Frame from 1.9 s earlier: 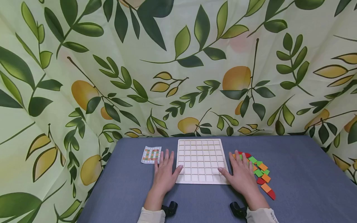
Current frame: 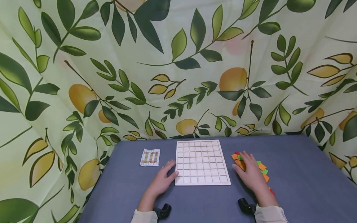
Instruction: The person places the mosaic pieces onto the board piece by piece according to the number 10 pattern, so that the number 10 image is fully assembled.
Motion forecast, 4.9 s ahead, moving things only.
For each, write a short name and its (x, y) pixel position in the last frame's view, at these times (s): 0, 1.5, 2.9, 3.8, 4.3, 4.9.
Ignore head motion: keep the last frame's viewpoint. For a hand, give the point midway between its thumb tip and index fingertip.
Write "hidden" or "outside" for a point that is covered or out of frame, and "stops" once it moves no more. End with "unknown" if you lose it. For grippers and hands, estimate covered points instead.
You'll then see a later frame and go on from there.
red quarter-circle mosaic piece: hidden hidden (247, 164) (210, 147) stops
right hand: (239, 160) (247, 160) (249, 165) (212, 148) (211, 150) (214, 149)

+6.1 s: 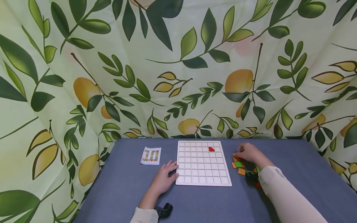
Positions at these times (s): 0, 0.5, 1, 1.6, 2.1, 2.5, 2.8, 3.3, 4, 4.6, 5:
green square mosaic piece: (238, 164) (238, 164) (235, 162) (213, 154) stops
orange square mosaic piece: (235, 159) (235, 159) (235, 159) (235, 159) (235, 159) (235, 159) (235, 159) (235, 159) (234, 157) (223, 151) (206, 149)
right hand: (239, 157) (241, 168) (237, 166) (215, 157) (214, 157) (214, 157) (214, 157) (231, 154) (237, 160) (226, 154) (208, 152)

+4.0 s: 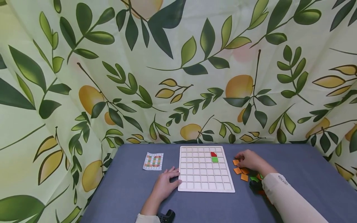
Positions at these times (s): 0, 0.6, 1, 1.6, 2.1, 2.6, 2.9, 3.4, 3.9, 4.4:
orange square mosaic piece: (237, 162) (225, 155) (208, 153) stops
right hand: (239, 164) (228, 159) (210, 157) (209, 156) (212, 155) (238, 155) (251, 163) (248, 164) (249, 169) (247, 171)

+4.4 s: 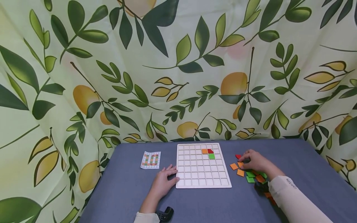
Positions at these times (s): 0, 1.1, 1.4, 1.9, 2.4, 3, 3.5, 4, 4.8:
orange square mosaic piece: (241, 165) (238, 160) (219, 160) (212, 161) stops
green square mosaic piece: (250, 175) (250, 175) (250, 175) (250, 175) (250, 175) (250, 175) (250, 175) (249, 173) (219, 165)
right hand: (243, 167) (239, 163) (222, 163) (214, 164) (214, 164) (225, 162) (254, 166) (251, 175) (220, 168)

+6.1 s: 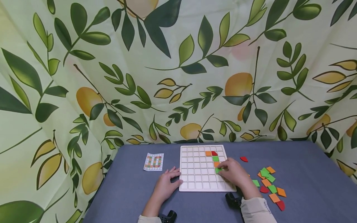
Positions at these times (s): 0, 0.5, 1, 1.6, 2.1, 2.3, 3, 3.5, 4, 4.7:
red quarter-circle mosaic piece: (244, 159) (244, 159) (240, 164) (241, 164) (239, 161) (238, 162) (223, 170) (219, 177) stops
right hand: (221, 172) (241, 162) (244, 166) (244, 168) (240, 162) (240, 165) (225, 173) (223, 178) (222, 180) (232, 174)

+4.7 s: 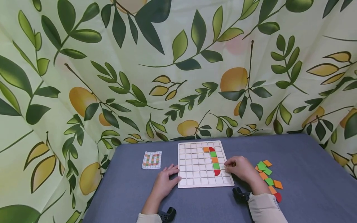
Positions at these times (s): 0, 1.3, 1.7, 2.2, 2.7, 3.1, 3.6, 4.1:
orange square mosaic piece: hidden (240, 169) (238, 167) (215, 170) (211, 172) stops
right hand: (229, 169) (242, 172) (241, 170) (217, 173) (212, 175) (210, 175) (226, 167) (240, 164)

